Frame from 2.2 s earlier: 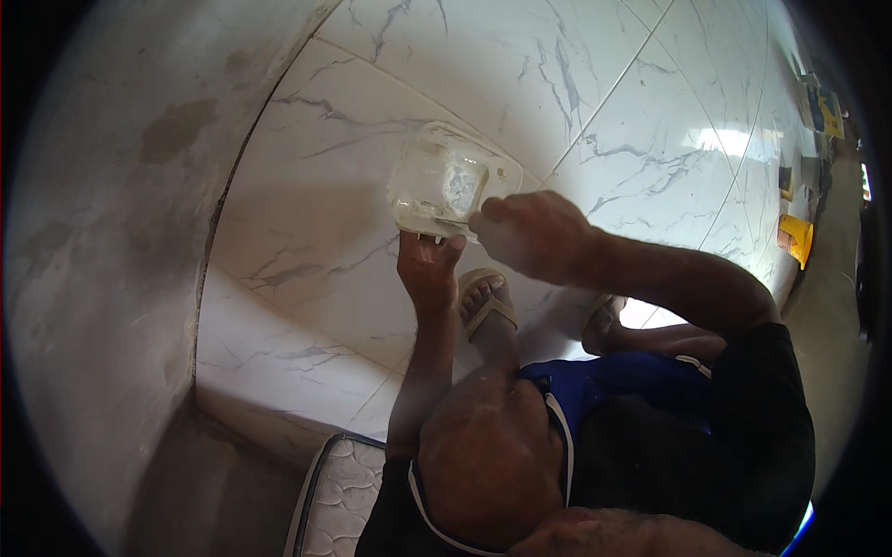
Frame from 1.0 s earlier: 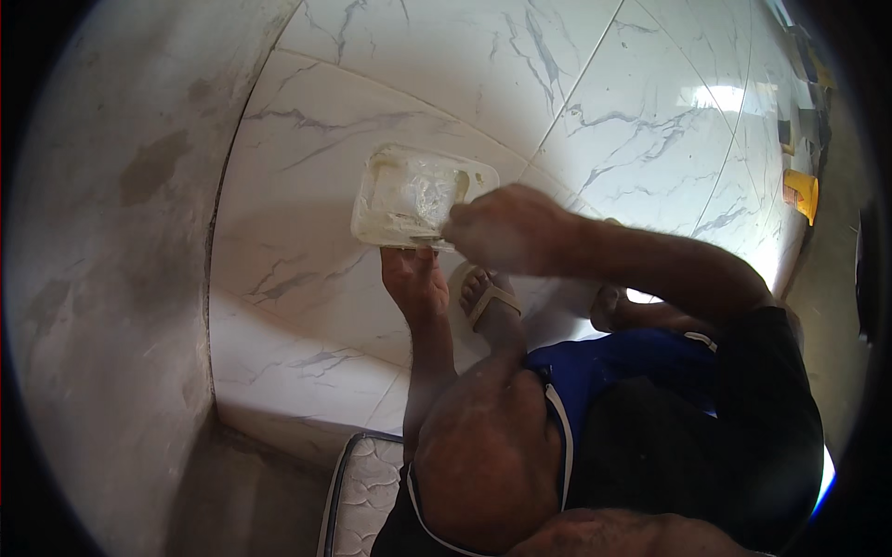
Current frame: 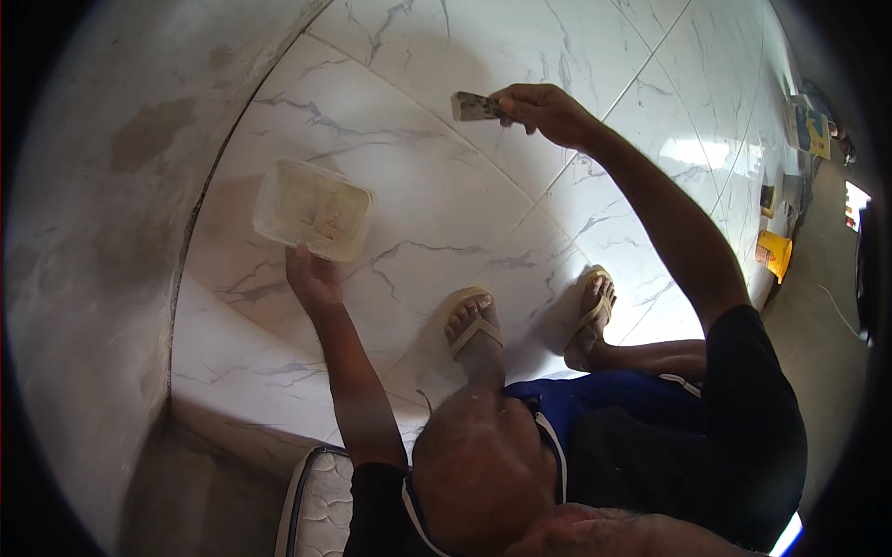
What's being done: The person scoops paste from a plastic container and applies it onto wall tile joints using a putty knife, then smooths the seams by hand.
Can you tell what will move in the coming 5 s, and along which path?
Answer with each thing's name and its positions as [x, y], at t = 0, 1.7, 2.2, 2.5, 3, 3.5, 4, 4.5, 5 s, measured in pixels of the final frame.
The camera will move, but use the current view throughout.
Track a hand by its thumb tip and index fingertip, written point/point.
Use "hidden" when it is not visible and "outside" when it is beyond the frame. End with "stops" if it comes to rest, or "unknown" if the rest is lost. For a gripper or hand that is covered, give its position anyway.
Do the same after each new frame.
translucent plastic paste container: [314, 209] [313, 206] [326, 202] [329, 201] [331, 201] [331, 201] [331, 201] [334, 198] [313, 211]
putty knife: [491, 107] [459, 116] [452, 110] [417, 134] [490, 125] [467, 165] [469, 125] [459, 114] [427, 119]
left hand: [299, 246]/[296, 220] [301, 247]/[294, 223] [314, 242]/[309, 217] [316, 240]/[308, 214] [319, 239]/[312, 216] [318, 242]/[308, 216] [316, 240]/[310, 216] [319, 240]/[310, 217] [297, 252]/[300, 223]
right hand: [499, 105]/[490, 109] [471, 123]/[472, 119] [466, 122]/[474, 120] [436, 149]/[441, 149] [491, 130]/[501, 132] [456, 188]/[470, 174] [482, 139]/[487, 141] [461, 119]/[471, 120] [407, 150]/[415, 146]

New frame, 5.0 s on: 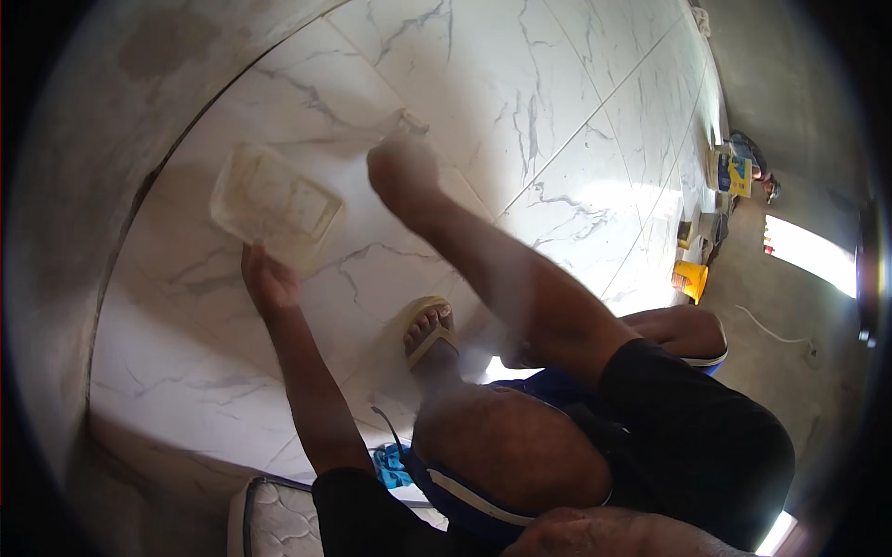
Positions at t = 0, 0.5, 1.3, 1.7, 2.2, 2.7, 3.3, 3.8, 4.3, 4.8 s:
putty knife: [410, 131] [417, 109] [435, 168] [425, 186] [480, 143] [454, 134] [493, 171] [460, 194] [466, 178] [481, 198]
right hand: [387, 157]/[392, 155] [427, 133]/[429, 137] [446, 175]/[428, 168] [448, 199]/[428, 191] [493, 154]/[483, 140] [468, 150]/[470, 151] [503, 180]/[502, 177] [449, 218]/[458, 198] [463, 202]/[465, 204] [473, 222]/[476, 217]

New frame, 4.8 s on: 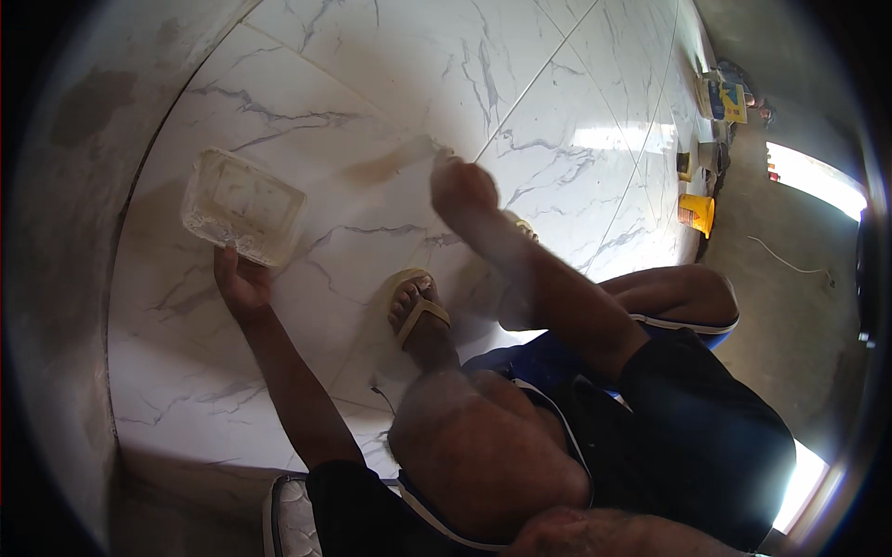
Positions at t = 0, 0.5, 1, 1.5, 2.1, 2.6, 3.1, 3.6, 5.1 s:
translucent plastic paste container: [243, 207] [241, 207] [244, 212] [243, 213] [316, 221] [294, 246] stops
putty knife: [445, 156] [446, 160] [428, 145] [419, 213] [344, 220] [326, 241] stops
left hand: [229, 247]/[226, 216] [225, 250]/[225, 218] [227, 251]/[224, 220] [229, 252]/[227, 223] [296, 258]/[290, 230] [278, 281]/[271, 252] stops
right hand: [441, 182]/[444, 177] [436, 186]/[441, 170] [434, 160]/[432, 156] [428, 229]/[427, 219] [383, 224]/[351, 220] [372, 72]/[326, 63] [373, 81]/[322, 73] [378, 90]/[340, 85] [430, 132]/[400, 123]

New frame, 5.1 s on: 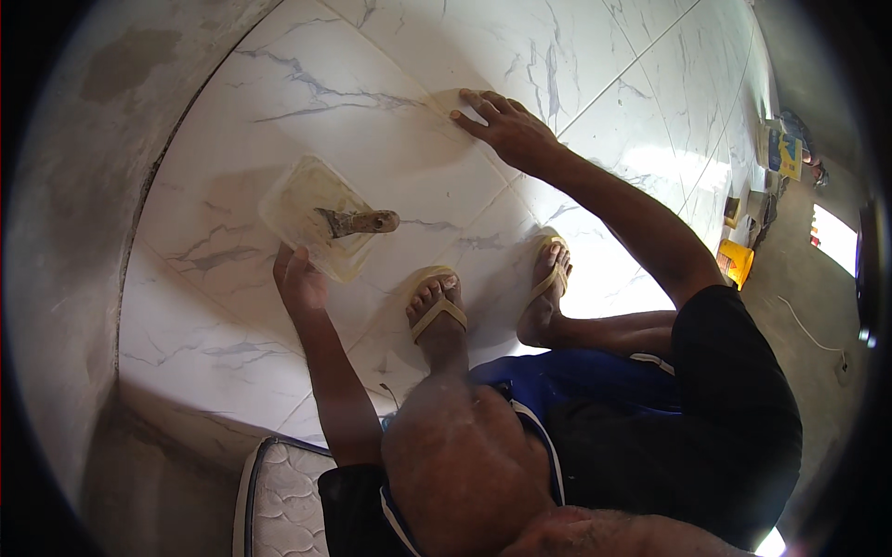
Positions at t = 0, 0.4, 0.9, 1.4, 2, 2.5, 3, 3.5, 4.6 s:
right hand: [487, 129]/[456, 114] [497, 145]/[470, 126] [517, 170]/[489, 148] [523, 179]/[499, 160] [457, 82]/[406, 70] [490, 131]/[452, 119] [511, 156]/[474, 141] [525, 167]/[483, 153] [547, 188]/[508, 181]

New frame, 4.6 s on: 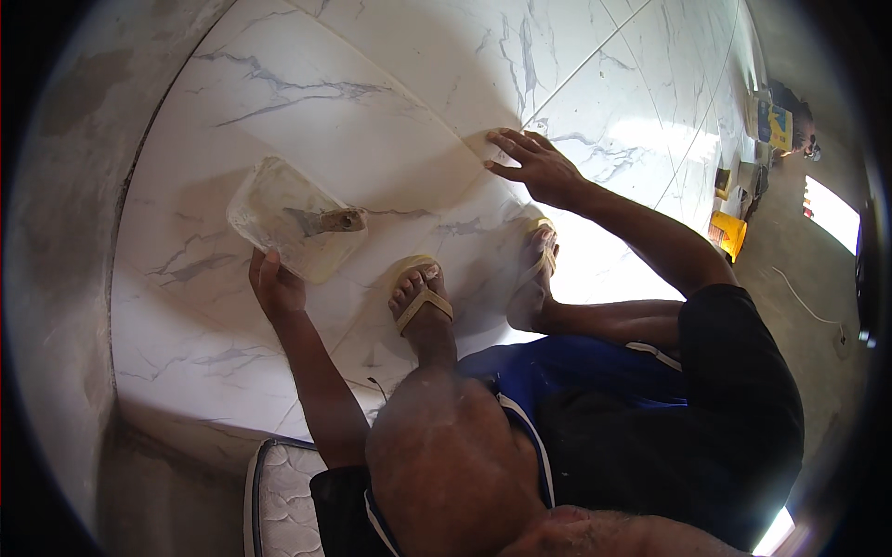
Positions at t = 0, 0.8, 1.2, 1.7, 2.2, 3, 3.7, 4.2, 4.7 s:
right hand: [528, 167]/[487, 162] [510, 162]/[481, 142] [513, 170]/[479, 148] [505, 161]/[474, 140] [510, 161]/[478, 140] [508, 161]/[473, 139] [530, 177]/[489, 162] stops

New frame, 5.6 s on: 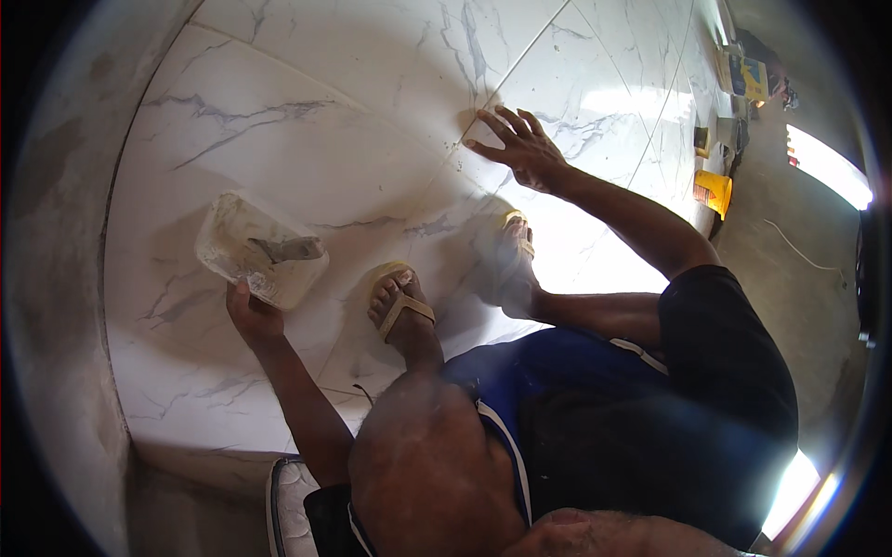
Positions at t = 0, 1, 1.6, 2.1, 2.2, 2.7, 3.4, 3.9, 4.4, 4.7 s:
translucent plastic paste container: [261, 249] [243, 243] [243, 259] [246, 259] [247, 258] [248, 258] [249, 258] [250, 257] [250, 255] hidden
putty knife: [287, 249] [269, 230] [264, 252] [269, 251] [270, 250] [271, 250] [273, 250] [272, 252] [272, 250] hidden
right hand: [514, 154]/[466, 143] [490, 194]/[482, 146] [484, 198]/[470, 146] [469, 195]/[449, 143] stops

